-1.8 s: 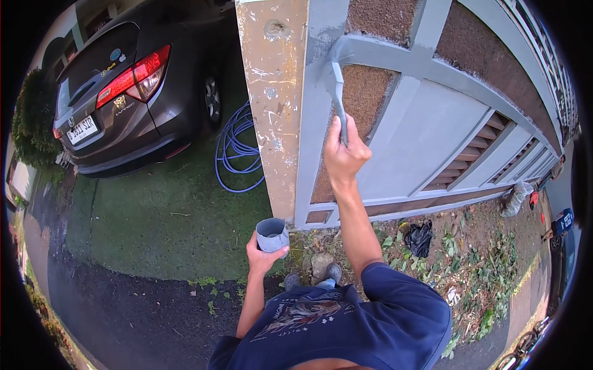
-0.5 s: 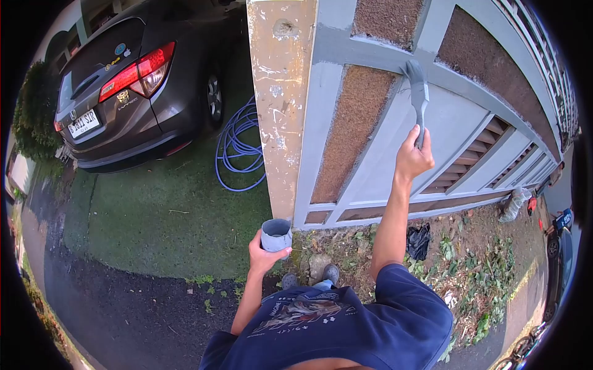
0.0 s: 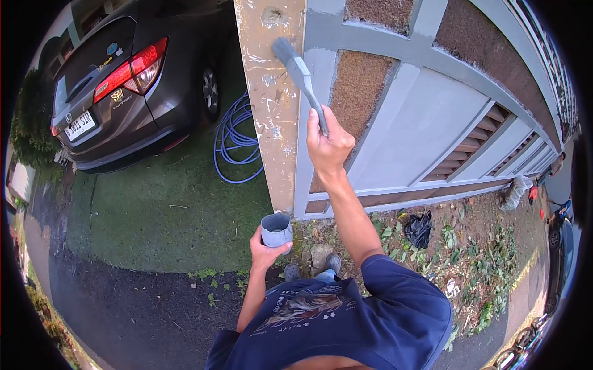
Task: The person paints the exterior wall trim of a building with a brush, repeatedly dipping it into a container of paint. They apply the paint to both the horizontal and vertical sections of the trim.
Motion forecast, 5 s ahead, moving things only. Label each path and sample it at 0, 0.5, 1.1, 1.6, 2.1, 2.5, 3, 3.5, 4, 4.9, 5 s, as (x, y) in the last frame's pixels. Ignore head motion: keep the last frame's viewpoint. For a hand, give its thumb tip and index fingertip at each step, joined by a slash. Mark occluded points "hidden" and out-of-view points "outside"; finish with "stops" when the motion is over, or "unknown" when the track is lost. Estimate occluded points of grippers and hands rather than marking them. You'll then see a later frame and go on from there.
grey paintbrush: (303, 80) (436, 96) (401, 78) (407, 74) (428, 80) (442, 86) (420, 80) (444, 88) (470, 93) (488, 103) (490, 105)
small grey paint cup: (276, 230) (278, 227) (287, 227) (290, 224) (311, 213) (331, 210) (331, 213) (341, 213) (350, 212) (366, 197) (362, 196)
left hand: (292, 244)/(277, 225) (293, 240)/(279, 220) (301, 241)/(287, 219) (305, 238)/(290, 218) (324, 225)/(309, 206) (346, 222)/(329, 203) (347, 224)/(329, 205) unknown
right hand: (318, 113)/(322, 107) (434, 118)/(433, 119) (405, 108)/(412, 105) (404, 102)/(410, 99) (432, 110)/(435, 108) (442, 111)/(445, 110) (427, 107)/(431, 104) (445, 113)/(449, 111) (471, 117)/(475, 117) (487, 121)/(489, 120) (489, 123)/(491, 123)

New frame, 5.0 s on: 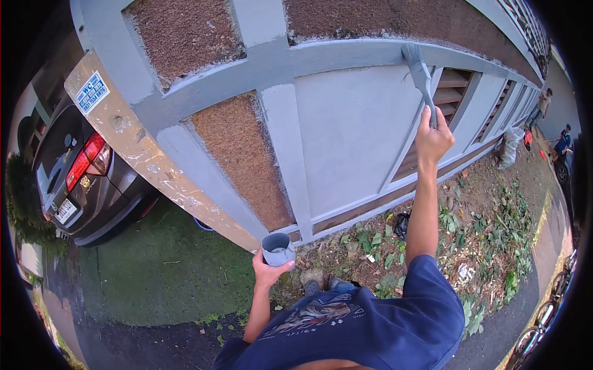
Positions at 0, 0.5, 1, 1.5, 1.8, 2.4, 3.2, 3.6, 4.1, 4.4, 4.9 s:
grey paintbrush: (423, 80) (369, 86) (407, 90) (434, 84) (416, 87) (438, 82) (435, 83) (418, 82) (420, 88) (447, 74) (477, 81)
small grey paint cup: (278, 250) (306, 241) (348, 229) (339, 234) (343, 235) (342, 234) (343, 230) (349, 228) (351, 226) (364, 221) (408, 205)
left hand: (293, 262)/(278, 242) (321, 253)/(306, 233) (365, 240)/(346, 224) (356, 243)/(338, 228) (359, 243)/(342, 227) (358, 243)/(341, 227) (360, 240)/(342, 223) (364, 239)/(348, 220) (365, 237)/(349, 218) (378, 233)/(363, 214) (420, 218)/(406, 198)
right hand: (428, 108)/(433, 106) (387, 120)/(391, 115) (422, 124)/(428, 114) (455, 113)/(457, 101) (439, 114)/(439, 100) (459, 109)/(460, 97) (460, 110)/(461, 98) (441, 108)/(442, 95) (450, 117)/(452, 104) (467, 100)/(469, 90) (483, 98)/(482, 99)

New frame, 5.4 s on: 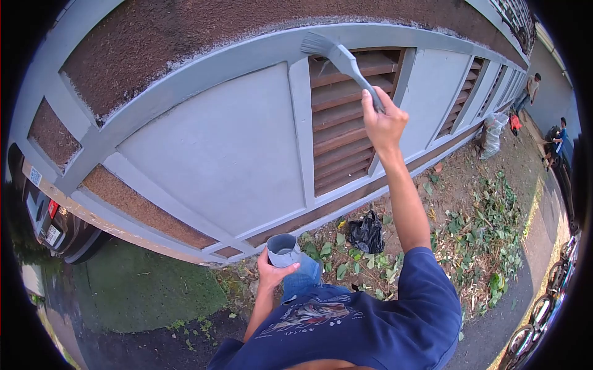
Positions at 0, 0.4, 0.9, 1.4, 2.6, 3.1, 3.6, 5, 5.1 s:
grey paintbrush: (346, 65) (397, 61) (388, 54) (395, 56) (414, 106) (413, 113) (404, 122) (408, 152) (412, 164)
small grey paint cup: (284, 251) (299, 227) (346, 189) (358, 174) (361, 185) (365, 183) (368, 182) (381, 180) (389, 180)
left hand: (298, 265)/(283, 242) (314, 240)/(300, 219) (358, 201)/(346, 183) (369, 186)/(357, 168) (372, 197)/(361, 179) unknown
right hand: (368, 92)/(371, 89) (403, 85)/(404, 84) (405, 81)/(408, 77) (403, 85)/(408, 78) (419, 124)/(415, 126) (417, 129)/(414, 132) (410, 140)/(408, 142) (416, 169)/(414, 172) (419, 181)/(418, 182)

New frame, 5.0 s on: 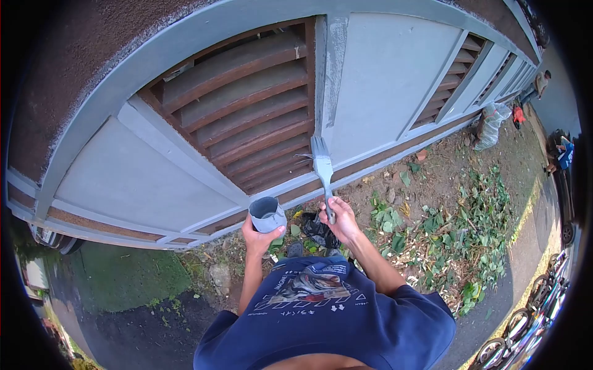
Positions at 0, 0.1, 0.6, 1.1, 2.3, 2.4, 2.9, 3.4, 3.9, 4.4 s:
grey paintbrush: (323, 171) (330, 187) (376, 197) (344, 212) (299, 224) (299, 226) (296, 231) (301, 230) (298, 227) (298, 222)
small grey paint cup: (267, 215) (279, 214) (317, 206) (325, 212) (280, 218) (281, 219) (283, 223) (286, 220) stops
left hand: (283, 227)/(267, 206) (293, 227)/(276, 206) (331, 217)/(312, 191) (331, 226)/(327, 194) (287, 234)/(287, 204) (287, 235)/(287, 204) (291, 241)/(292, 209) (292, 237)/(294, 207) stops
right hand: (330, 198)/(329, 199) (335, 212)/(335, 213) (403, 209)/(406, 202) (371, 216)/(372, 211) (319, 235)/(336, 238) (319, 238)/(336, 242) (317, 248)/(339, 249) (319, 246)/(343, 249) (316, 241)/(340, 243) (314, 238)/(338, 239)

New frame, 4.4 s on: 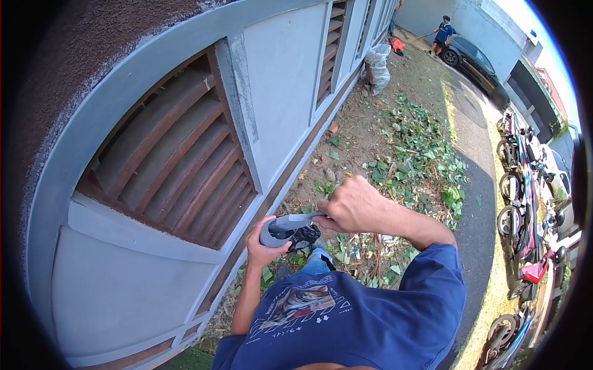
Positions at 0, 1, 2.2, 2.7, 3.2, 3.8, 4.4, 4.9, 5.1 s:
grey paintbrush: (296, 221) (298, 232) (308, 223) (299, 207) (262, 60) (260, 160) (240, 68) (238, 95) (227, 87)
small grey paint cup: (275, 234) (276, 233) (265, 235) (262, 231) (242, 238) (237, 247) (239, 248) (233, 253) (236, 253)
left hand: (290, 243)/(273, 218) (291, 244)/(273, 218) (281, 244)/(261, 219) (279, 242)/(256, 218) (261, 246)/(237, 229) (255, 252)/(233, 239) (257, 254)/(234, 240) (251, 258)/(228, 245) (254, 258)/(232, 245)
right hand: (319, 223)/(338, 210) (321, 230)/(337, 217) (338, 223)/(349, 221) (332, 209)/(341, 210) (278, 94)/(274, 106) (270, 177)/(270, 187) (256, 97)/(250, 109) (250, 126)/(252, 130) (242, 117)/(246, 119)

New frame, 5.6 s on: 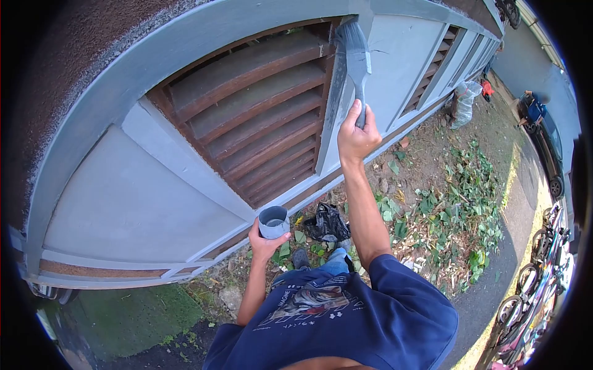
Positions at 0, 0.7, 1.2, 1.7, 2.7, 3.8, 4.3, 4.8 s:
grey paintbrush: (359, 68) (339, 144) (374, 84) (363, 119) (344, 135) (343, 142) (335, 155) (334, 160)
small grey paint cup: (273, 223) (268, 229) (275, 227) (283, 227) (292, 228) (294, 225) (284, 230) (292, 232)
left hand: (289, 233)/(272, 214) (284, 239)/(267, 221) (291, 238)/(274, 219) (297, 239)/(282, 219) (307, 240)/(291, 219) (309, 236)/(293, 216) (301, 241)/(284, 221) (307, 243)/(290, 224)
right hand: (357, 102)/(359, 104) (345, 164)/(347, 168) (381, 120)/(384, 124) (375, 143)/(378, 144) (350, 154)/(350, 159) (350, 161)/(354, 164) (340, 168)/(344, 173) (342, 174)/(343, 177)

